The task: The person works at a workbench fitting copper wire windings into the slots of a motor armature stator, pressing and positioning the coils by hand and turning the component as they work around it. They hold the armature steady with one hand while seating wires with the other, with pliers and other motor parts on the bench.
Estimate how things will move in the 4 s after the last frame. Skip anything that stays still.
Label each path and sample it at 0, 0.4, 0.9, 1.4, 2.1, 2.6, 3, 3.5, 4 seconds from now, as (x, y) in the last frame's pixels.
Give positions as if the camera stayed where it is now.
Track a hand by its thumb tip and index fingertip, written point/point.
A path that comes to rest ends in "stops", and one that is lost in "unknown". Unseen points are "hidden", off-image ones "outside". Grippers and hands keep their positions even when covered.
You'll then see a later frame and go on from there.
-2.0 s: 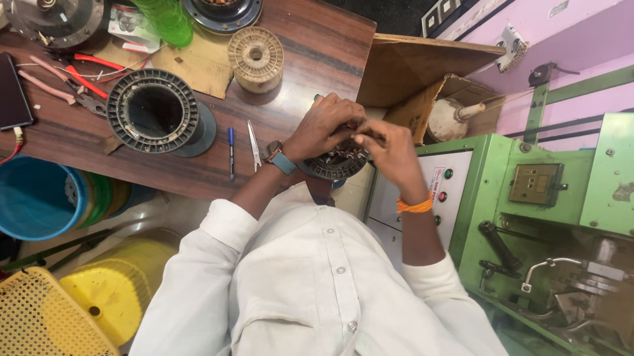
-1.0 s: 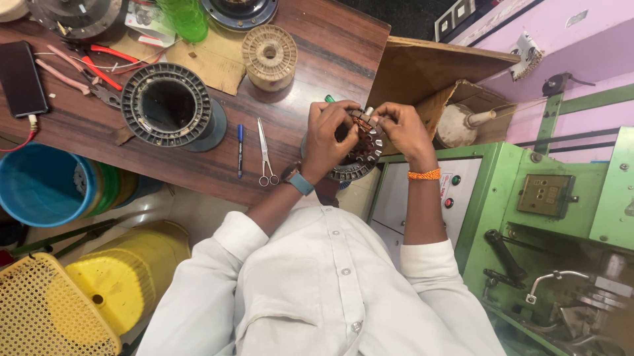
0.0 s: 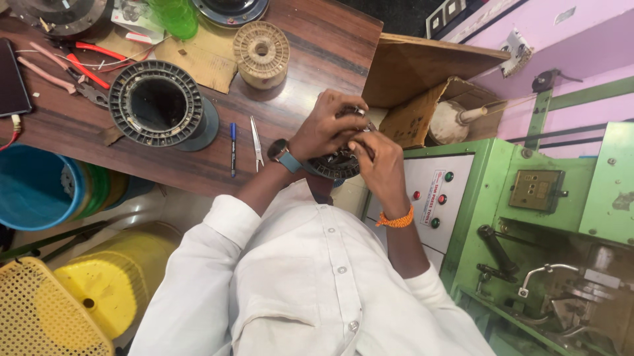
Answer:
thin copper wire strand: (351, 142) (363, 114) (366, 110) (384, 125) (358, 145) (360, 118) (353, 110) (368, 114) (363, 105)
left hand: (358, 137)/(361, 125) (343, 130)/(337, 130) (348, 126)/(342, 124) (359, 144)/(368, 96) (358, 139)/(366, 132) (351, 137)/(345, 135) (348, 126)/(341, 127) (364, 143)/(365, 103) (337, 130)/(343, 96)
right hand: (352, 143)/(355, 138) (369, 114)/(372, 112) (365, 108)/(365, 109) (385, 123)/(383, 122) (360, 146)/(362, 142) (365, 119)/(369, 115) (356, 109)/(359, 110) (366, 110)/(363, 115) (364, 103)/(367, 108)

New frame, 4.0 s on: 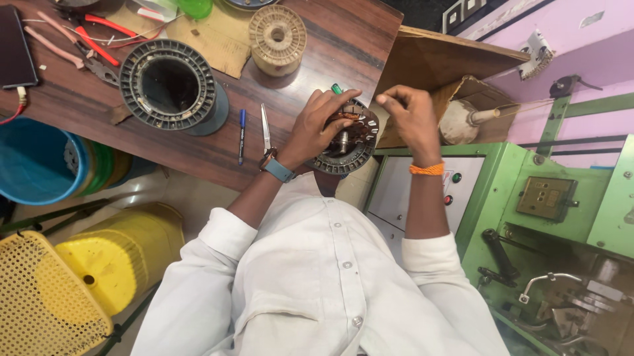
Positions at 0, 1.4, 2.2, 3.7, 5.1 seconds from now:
thin copper wire strand: (376, 100) (356, 95) (367, 111) (371, 107) (354, 117)
left hand: (349, 124)/(358, 90) (343, 123)/(336, 124) (346, 120)/(343, 98) (349, 120)/(338, 85) (342, 119)/(337, 120)
right hand: (378, 97)/(380, 103) (358, 92)/(362, 89) (371, 112)/(372, 111) (375, 107)/(375, 107) (357, 119)/(360, 113)

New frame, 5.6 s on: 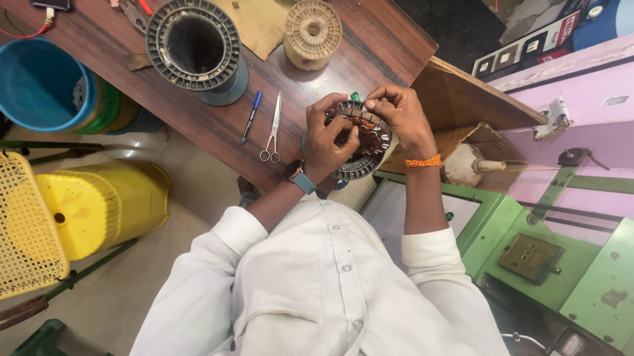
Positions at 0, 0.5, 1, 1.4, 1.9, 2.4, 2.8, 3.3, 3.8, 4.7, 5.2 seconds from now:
thin copper wire strand: (367, 104) (369, 101) (397, 122) (366, 142) (352, 154) (376, 107) (379, 108) (397, 132) (360, 148) (378, 103) (395, 129)
left hand: (355, 129)/(350, 128) (356, 130)/(352, 128) (365, 133)/(370, 107) (362, 132)/(369, 114) (358, 149)/(364, 137) (363, 127)/(357, 123) (360, 119)/(356, 115) (370, 133)/(389, 96) (366, 142)/(370, 135) (362, 123)/(358, 118) (365, 123)/(374, 93)
right hand: (365, 100)/(365, 102) (365, 94)/(365, 93) (399, 122)/(397, 118) (372, 145)/(372, 140) (355, 158)/(357, 150) (379, 107)/(379, 105) (378, 107)/(374, 106) (399, 134)/(399, 135) (363, 148)/(368, 144) (378, 104)/(377, 105) (399, 131)/(400, 128)

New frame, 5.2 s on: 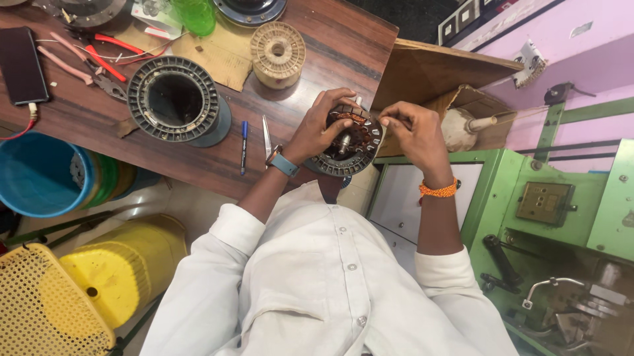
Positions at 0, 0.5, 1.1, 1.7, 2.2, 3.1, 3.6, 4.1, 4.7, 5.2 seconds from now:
thin copper wire strand: (380, 120) (357, 136) (353, 135) (356, 124) (349, 97) (363, 124) (364, 118) (361, 96) (363, 124) (362, 134)
left hand: (351, 122)/(351, 92) (347, 121)/(361, 107) (347, 125)/(357, 113) (363, 125)/(357, 120) (349, 124)/(343, 122) (358, 131)/(364, 116) (347, 120)/(341, 118) (361, 128)/(354, 100) (355, 123)/(360, 102) (361, 130)/(365, 120)
right hand: (385, 120)/(385, 117) (362, 138)/(363, 131) (355, 137)/(356, 130) (359, 125)/(360, 122) (353, 95)/(355, 94) (363, 127)/(366, 121) (366, 119)/(371, 116) (358, 95)/(357, 96) (365, 125)/(368, 120) (365, 135)/(368, 132)

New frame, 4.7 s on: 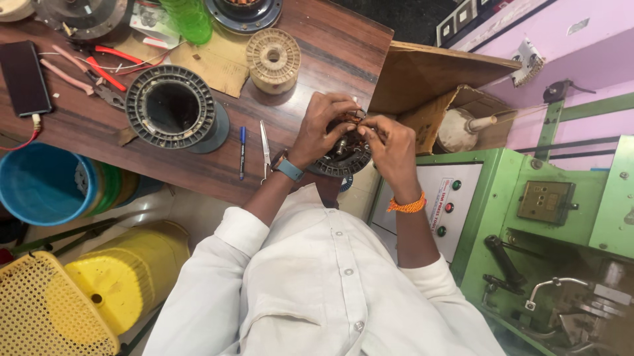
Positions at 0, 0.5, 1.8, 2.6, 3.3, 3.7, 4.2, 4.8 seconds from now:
thin copper wire strand: (360, 127) (359, 136) (379, 122) (350, 138) (356, 97) (376, 112) (355, 134) (356, 106)
left hand: (352, 126)/(356, 105) (358, 133)/(361, 122) (356, 127)/(356, 90) (350, 130)/(355, 123) (348, 121)/(342, 119) (358, 130)/(362, 88) (353, 129)/(359, 121) (343, 118)/(337, 116)
right hand: (362, 128)/(365, 123) (362, 137)/(365, 134) (382, 124)/(384, 120) (352, 142)/(352, 135) (354, 96)/(356, 100) (377, 110)/(376, 112) (356, 135)/(357, 130) (359, 106)/(365, 102)

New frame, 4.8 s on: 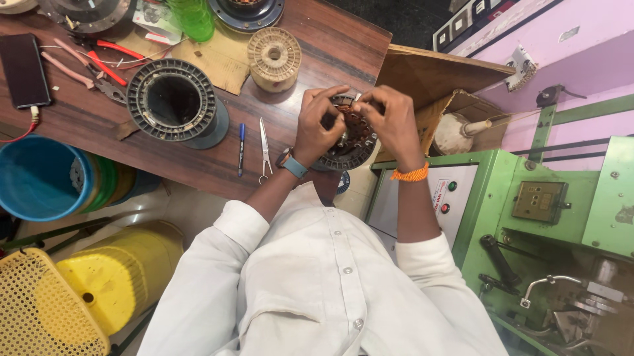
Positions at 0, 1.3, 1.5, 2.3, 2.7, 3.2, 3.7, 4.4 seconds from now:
thin copper wire strand: (355, 105) (360, 125) (374, 119) (350, 134) (360, 128) (356, 97) (371, 119) (364, 118)
left hand: (342, 117)/(336, 114) (353, 118)/(357, 105) (352, 118)/(355, 104) (351, 121)/(359, 101) (345, 127)/(338, 123) (347, 118)/(344, 102) (346, 120)/(348, 86) (345, 126)/(336, 125)
right hand: (358, 104)/(364, 101) (363, 128)/(365, 123) (377, 119)/(375, 118) (353, 137)/(354, 130) (362, 129)/(366, 122) (350, 95)/(349, 96) (373, 120)/(372, 118) (366, 118)/(370, 115)

